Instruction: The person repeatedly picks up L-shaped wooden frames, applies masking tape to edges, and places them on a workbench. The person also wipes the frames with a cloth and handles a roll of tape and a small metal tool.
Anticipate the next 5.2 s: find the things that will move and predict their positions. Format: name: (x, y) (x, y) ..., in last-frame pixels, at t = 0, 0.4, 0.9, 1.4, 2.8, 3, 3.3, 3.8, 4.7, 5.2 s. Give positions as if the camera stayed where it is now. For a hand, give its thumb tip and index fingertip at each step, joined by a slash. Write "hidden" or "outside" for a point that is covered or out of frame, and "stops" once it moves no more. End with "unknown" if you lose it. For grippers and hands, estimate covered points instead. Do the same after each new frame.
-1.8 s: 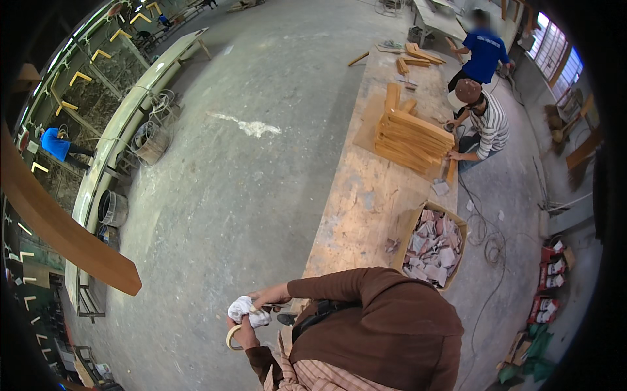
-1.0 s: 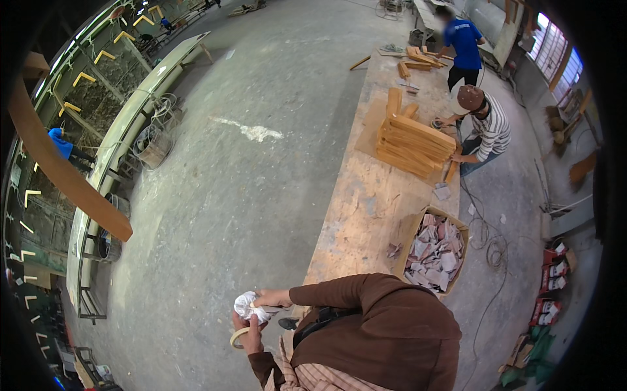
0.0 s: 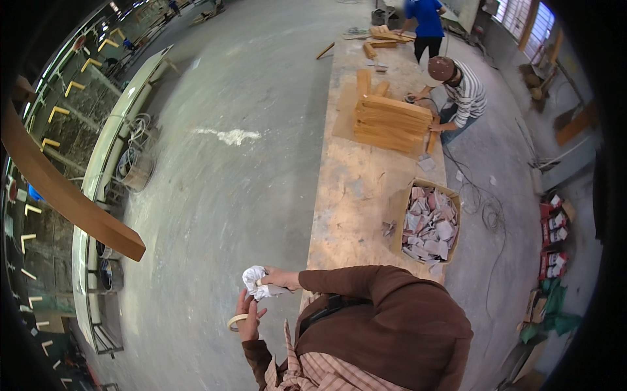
roll of masking tape: (238, 323) (246, 305) (255, 259) (252, 261) (136, 210) (130, 229) (121, 235) (98, 234) (57, 207) (58, 194)
white cloth bunched with a small tool: (259, 282) (263, 264) (274, 221) (271, 222) (280, 223) (276, 228) (276, 226) (280, 221) (294, 218) (296, 212)
L-shaped wooden frame: (54, 191) (54, 191) (54, 191) (54, 191) (74, 83) (66, 94) (59, 105) (46, 64) (55, 58) (58, 56)
left hand: (254, 303)/(244, 290) (265, 287)/(259, 277) (275, 242)/(268, 235) (272, 243)/(266, 238) (157, 163)/(143, 150) (160, 199)/(140, 163) (146, 229)/(137, 169) (42, 247)/(37, 175) unknown
right hand: (257, 284)/(252, 278) (264, 265)/(259, 262) (272, 220)/(267, 218) (271, 222)/(266, 220) (278, 222)/(273, 221) (274, 227)/(269, 227) (274, 225)/(269, 227) (277, 220)/(273, 220) (294, 217)/(290, 220) (296, 211)/(291, 212)

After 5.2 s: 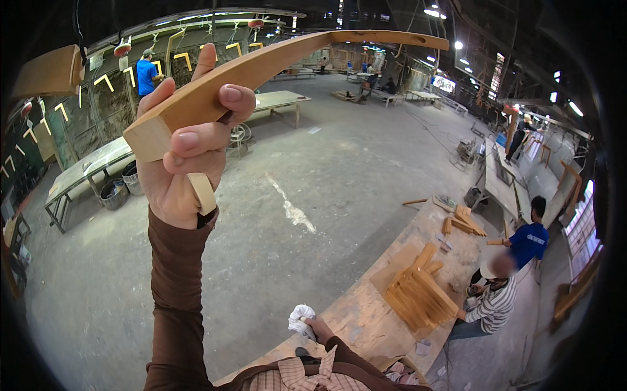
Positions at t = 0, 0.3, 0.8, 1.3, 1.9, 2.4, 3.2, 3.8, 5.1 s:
roll of masking tape: (202, 194) (215, 193) (202, 176) (228, 143) (252, 95) (287, 110) (344, 115) (390, 132) (385, 177)
white cloth bunched with a small tool: (302, 320) (308, 313) (437, 152) (458, 61) (469, 68) (468, 71) (465, 84) (445, 115) (414, 187)
L-shaped wooden frame: (274, 59) (278, 61) (298, 52) (293, 51) (330, 54) (326, 60) (365, 72) (343, 63) (435, 109)
left hand: (166, 84)/(221, 43) (179, 90)/(230, 51) (162, 100)/(209, 71) (196, 76)/(239, 57) (226, 49)/(233, 44) (252, 66)/(272, 66) (374, 112)/(373, 101) (402, 119)/(398, 106) (383, 155)/(395, 155)
right hand: (303, 319)/(298, 317) (310, 313)/(305, 310) (441, 158)/(441, 148) (467, 56)/(459, 51) (475, 58)/(470, 55) (474, 65)/(470, 61) (467, 83)/(466, 75) (438, 124)/(445, 118) (412, 182)/(410, 173)

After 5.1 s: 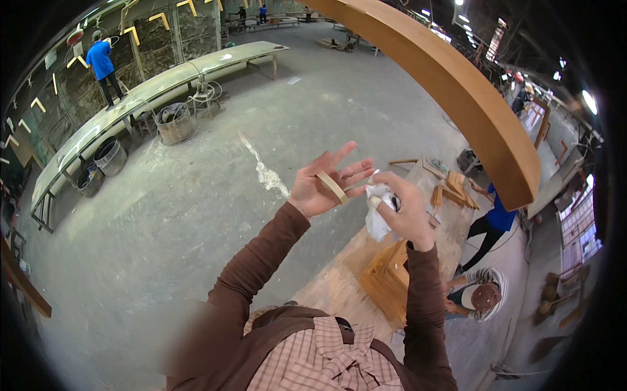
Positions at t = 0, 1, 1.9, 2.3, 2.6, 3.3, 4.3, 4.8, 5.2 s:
roll of masking tape: (332, 187) (343, 232) (374, 246) (369, 246) (362, 245) hidden (317, 68) (292, 60) (10, 197)
white cloth bunched with a small tool: (380, 210) (362, 276) (389, 282) (388, 278) (384, 279) (374, 276) (376, 268) (377, 265) (371, 268)
L-shaped wooden frame: (441, 68) (441, 68) (441, 68) (441, 68) (429, 47) (396, 4) outside (443, 27) (443, 27)
left hand: (329, 152)/(357, 145) (347, 220)/(353, 221) (368, 267)/(374, 260) (356, 238)/(366, 237) (345, 232)/(358, 233) (389, 14)/(420, 31) (344, 80)/(336, 64) (345, 78)/(317, 35) (28, 127)/(22, 122)
right hand: (378, 201)/(376, 184) (363, 265)/(367, 261) (391, 268)/(394, 261) (390, 267)/(392, 262) (385, 268)/(388, 261) (374, 264)/(376, 258) (381, 266)/(383, 263) (375, 262)/(374, 261) (370, 268)/(369, 263)

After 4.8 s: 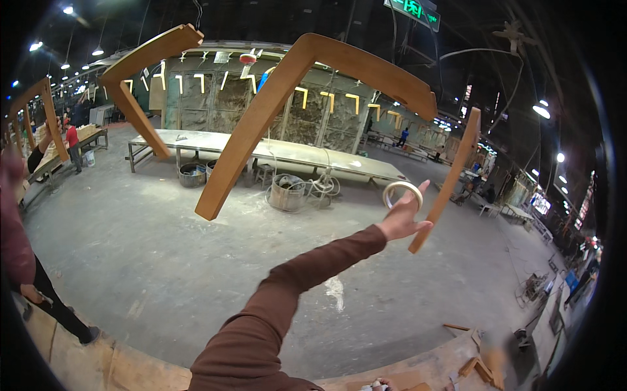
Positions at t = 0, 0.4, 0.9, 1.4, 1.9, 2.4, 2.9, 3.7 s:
roll of masking tape: (402, 196) (173, 127) (269, 196) (419, 241) (441, 233) (321, 211) (267, 207) (329, 246)
white cloth bunched with a small tool: (376, 386) (369, 387) (361, 388) outside (389, 365) (503, 183) (463, 139) (416, 322)
L-shaped wooden frame: (289, 70) (274, 66) (384, 95) (449, 114) (458, 110) (384, 121) (359, 99) (388, 153)
left hand: (431, 224)/(425, 184) (220, 111)/(214, 101) (319, 183)/(309, 157) (432, 220)/(464, 184) (446, 214)/(473, 179) (362, 230)/(364, 168) (286, 237)/(310, 178) (357, 267)/(359, 253)
right hand: (376, 382)/(375, 382) (368, 387)/(370, 384) (364, 377)/(367, 374) (376, 381)/(379, 378) (393, 354)/(396, 348) (520, 184)/(535, 172) (463, 130)/(465, 126) (420, 309)/(420, 309)

